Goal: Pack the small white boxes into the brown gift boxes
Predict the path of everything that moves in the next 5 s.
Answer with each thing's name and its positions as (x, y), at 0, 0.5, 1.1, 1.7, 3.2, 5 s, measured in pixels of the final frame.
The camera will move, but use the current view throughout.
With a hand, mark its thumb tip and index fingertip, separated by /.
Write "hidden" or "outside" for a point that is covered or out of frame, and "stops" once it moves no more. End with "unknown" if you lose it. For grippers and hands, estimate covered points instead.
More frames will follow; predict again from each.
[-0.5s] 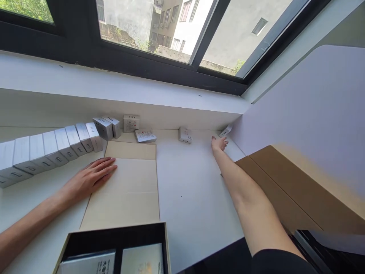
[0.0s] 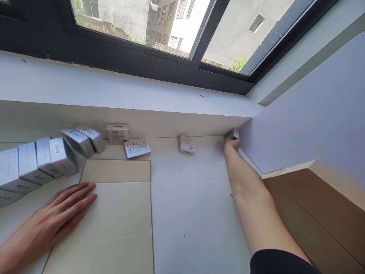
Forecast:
brown gift box with hinged lid: (108, 228) (108, 228) (108, 228) (108, 228) hidden outside
small white box: (232, 135) (219, 179) hidden hidden hidden hidden
left hand: (79, 215)/(98, 196) (79, 211)/(92, 194) (72, 207)/(87, 190) (72, 205)/(86, 189) unknown

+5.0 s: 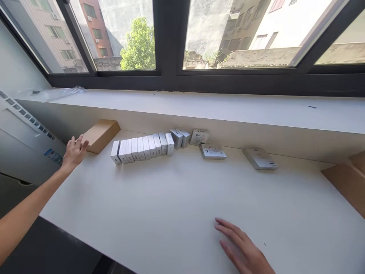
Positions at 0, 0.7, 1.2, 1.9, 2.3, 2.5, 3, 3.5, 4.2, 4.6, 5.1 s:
small white box: (260, 159) (260, 159) (260, 159) (260, 159) (260, 159) (260, 159) (260, 159) (260, 159) (258, 161) (273, 201) (249, 249)
small white box: (213, 151) (213, 151) (213, 151) (213, 151) (213, 151) (213, 151) (213, 151) (209, 161) (234, 228) stops
small white box: (199, 137) (196, 139) (185, 137) (175, 134) (211, 185) (230, 209) (224, 208) stops
small white box: (185, 139) (185, 139) (185, 139) (197, 163) (208, 186) (222, 210) (213, 205) stops
row of small white boxes: (143, 148) (146, 146) (147, 146) (147, 146) (159, 181) (162, 183) (159, 180) (158, 180) (153, 180) stops
left hand: (88, 140)/(84, 137) (126, 161)/(118, 148) (127, 161)/(119, 147) (126, 161)/(119, 147) (127, 189)/(125, 169) (131, 187)/(129, 169) (132, 185)/(129, 166) (132, 184)/(128, 166) (130, 185)/(127, 167) (130, 186)/(127, 167) (132, 192)/(132, 172)
right hand: (222, 240)/(213, 222) (199, 138)/(201, 137) (181, 131)/(183, 130) (170, 148)/(168, 133) (191, 197)/(193, 174) (192, 192)/(193, 184) (227, 191)/(223, 169) (204, 171)/(202, 156) (258, 157)/(264, 154) (275, 201)/(272, 199) (226, 250)/(238, 216)

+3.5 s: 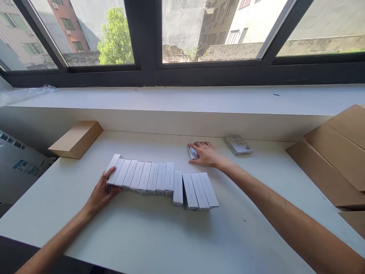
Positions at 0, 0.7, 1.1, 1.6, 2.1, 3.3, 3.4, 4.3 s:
small white box: (238, 145) (236, 147) (249, 180) (230, 227) (207, 144) (211, 139) stops
small white box: (194, 152) (218, 210) (218, 210) (218, 210) (201, 143) (205, 140) stops
small white box: (209, 190) (209, 190) (209, 190) (209, 190) (193, 141) (198, 139) stops
small white box: (200, 191) (200, 191) (200, 191) (200, 191) (187, 140) (192, 139) stops
row of small white boxes: (146, 177) (141, 178) (141, 179) (142, 178) (157, 138) (164, 134) (164, 133) (159, 136)
left hand: (119, 185)/(113, 168) (117, 187)/(112, 168) (117, 188)/(112, 169) (119, 193)/(117, 173) (143, 148)/(140, 137) (144, 141)/(145, 132) stops
right hand: (189, 162)/(187, 148) (235, 143)/(240, 140) (250, 180)/(248, 179) (211, 232)/(219, 200) (199, 152)/(201, 142) (150, 139)/(154, 130) (150, 139)/(153, 129) (201, 141)/(209, 121)

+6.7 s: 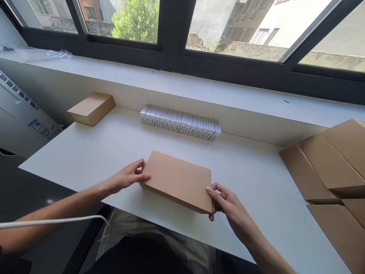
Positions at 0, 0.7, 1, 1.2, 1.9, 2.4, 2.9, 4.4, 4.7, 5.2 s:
brown gift box with hinged lid: (178, 181) (199, 183) (198, 186) (194, 182) (178, 172) (171, 173) stops
small white box: (217, 130) (217, 130) (217, 130) (217, 130) (224, 132) (232, 159) (163, 176) (154, 185) stops
small white box: (212, 129) (212, 129) (212, 129) (212, 129) (212, 129) (212, 129) (212, 129) (218, 131) (229, 142) (187, 166)
left hand: (152, 175)/(145, 174) (143, 186)/(141, 157) (159, 180)/(151, 153) (157, 145)/(156, 139) (162, 136)/(160, 136) (162, 135)/(160, 135) stops
right hand: (205, 186)/(210, 197) (212, 209)/(218, 235) (180, 255)/(162, 239) (233, 159)/(218, 161) (220, 136)/(227, 131) (240, 161)/(245, 149) (171, 193)/(168, 197) (216, 134)/(220, 131) (239, 141)/(241, 140) (201, 158)/(201, 153)

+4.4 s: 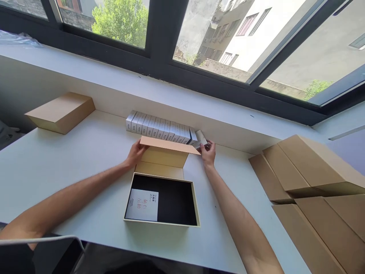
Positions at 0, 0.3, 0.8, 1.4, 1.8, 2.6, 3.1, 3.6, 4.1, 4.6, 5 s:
small white box: (202, 139) (212, 152) (179, 185) (172, 206) (179, 210) (179, 210) hidden hidden hidden hidden hidden
small white box: (193, 137) (193, 137) (193, 137) (193, 137) (193, 137) (208, 147) (182, 208) (174, 207) (171, 209) (179, 208) (179, 208)
right hand: (200, 142)/(203, 139) (221, 151)/(222, 149) (194, 178)/(193, 170) (176, 199)/(166, 190) (185, 179)/(179, 178) (215, 149)/(217, 145) (209, 236)/(200, 241) (187, 212)/(183, 224) (159, 225)/(164, 215) (180, 214)/(170, 205) (185, 132)/(187, 131)

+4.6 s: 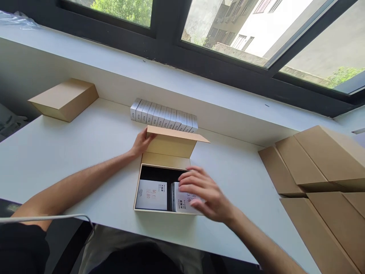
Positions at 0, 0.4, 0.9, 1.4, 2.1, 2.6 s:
small white box: (194, 123) (196, 124) (216, 127) (172, 195) (153, 187) (153, 192)
right hand: (191, 203)/(179, 194) (194, 122)/(196, 120) (224, 128)/(224, 126) (153, 179)/(168, 178) (161, 203)/(153, 184) (173, 193)/(167, 186)

